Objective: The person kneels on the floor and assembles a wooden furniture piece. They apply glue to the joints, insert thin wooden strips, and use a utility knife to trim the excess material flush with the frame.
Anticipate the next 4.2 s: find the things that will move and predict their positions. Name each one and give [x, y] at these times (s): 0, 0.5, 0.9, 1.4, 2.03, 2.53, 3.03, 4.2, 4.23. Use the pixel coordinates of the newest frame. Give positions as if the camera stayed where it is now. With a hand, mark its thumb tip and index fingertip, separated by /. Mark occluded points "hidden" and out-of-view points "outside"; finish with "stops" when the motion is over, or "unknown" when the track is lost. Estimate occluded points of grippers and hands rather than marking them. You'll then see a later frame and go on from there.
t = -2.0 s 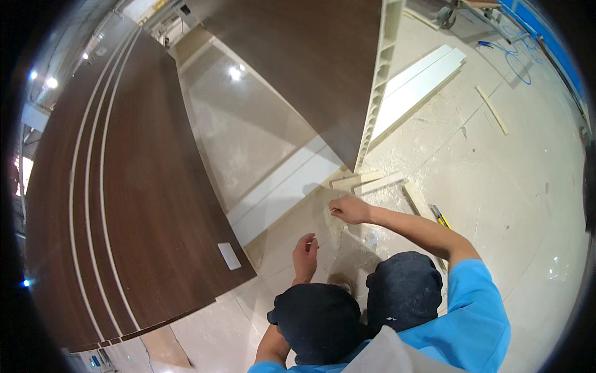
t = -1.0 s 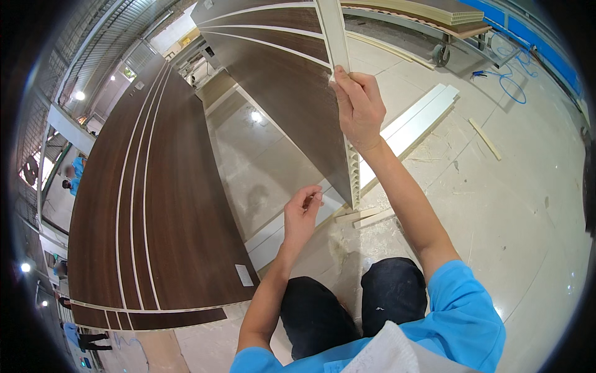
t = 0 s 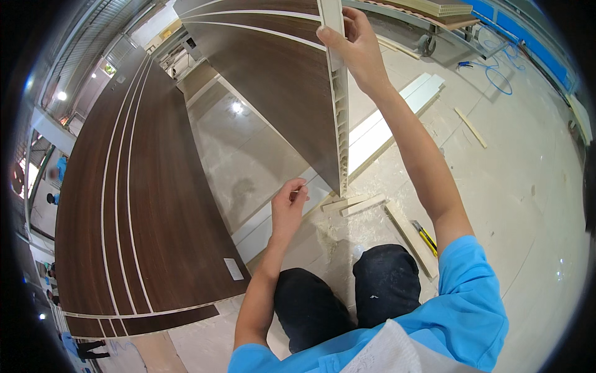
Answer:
small thin pale strip: [301, 188] [274, 187] [278, 180] [288, 184] [296, 187] [288, 191] [293, 188] [289, 193] [290, 195]
left hand: [304, 189]/[304, 182] [281, 185]/[278, 175] [284, 187]/[283, 176] [291, 189]/[291, 181] [297, 189]/[298, 184] [291, 190]/[291, 185] [293, 188]/[293, 183] [294, 202]/[292, 189] [294, 203]/[291, 190]
right hand: [323, 25]/[332, 11] [347, 171]/[348, 170] [322, 240]/[322, 234] [323, 243]/[323, 242] [341, 71]/[339, 68] [322, 62]/[328, 55] [321, 49]/[336, 15] [360, 265]/[362, 243] [359, 265]/[360, 244]

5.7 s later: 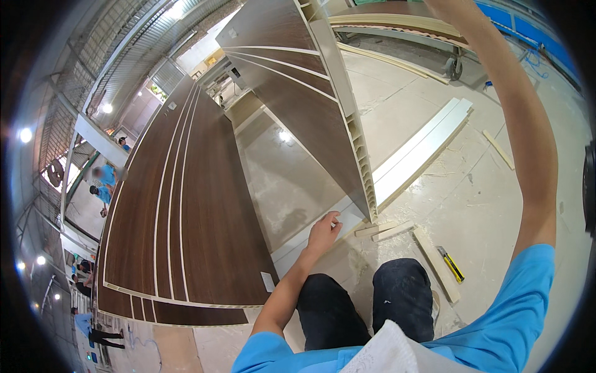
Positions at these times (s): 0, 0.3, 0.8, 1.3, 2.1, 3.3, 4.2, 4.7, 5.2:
small translucent glue bottle: hidden hidden hidden hidden hidden hidden [391, 47] [388, 48] [374, 44]
right hand: outside outside outside outside outside outside [406, 46]/[404, 27] [398, 47]/[397, 29] [384, 43]/[387, 20]

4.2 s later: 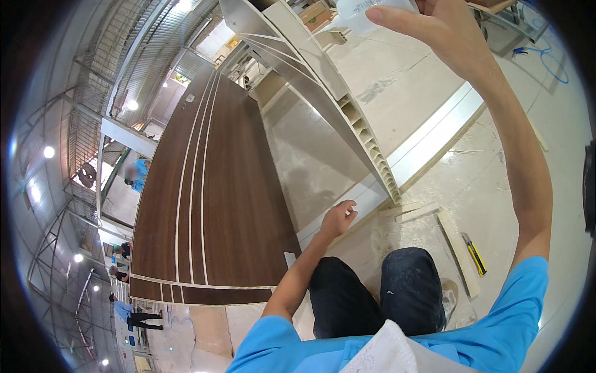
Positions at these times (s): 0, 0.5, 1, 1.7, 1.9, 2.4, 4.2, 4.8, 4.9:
small translucent glue bottle: [368, 14] [363, 17] [342, 16] [300, 28] [298, 27] [299, 27] [503, 119] [478, 213] [476, 212]
small thin pale strip: [351, 208] [352, 207] [352, 207] [351, 206] [352, 206] [352, 205] [339, 209] hidden hidden
left hand: [356, 213]/[354, 204] [356, 212]/[354, 203] [356, 212]/[354, 203] [355, 212]/[354, 203] [355, 212]/[354, 202] [356, 211]/[354, 201] [343, 215]/[345, 207] [375, 254]/[371, 245] [380, 252]/[375, 243]
right hand: [377, 11]/outside [367, 14]/outside [343, 13]/outside [306, 23]/outside [296, 17]/outside [286, 16]/outside [495, 114]/[497, 92] [476, 219]/[488, 210] [454, 233]/[462, 227]

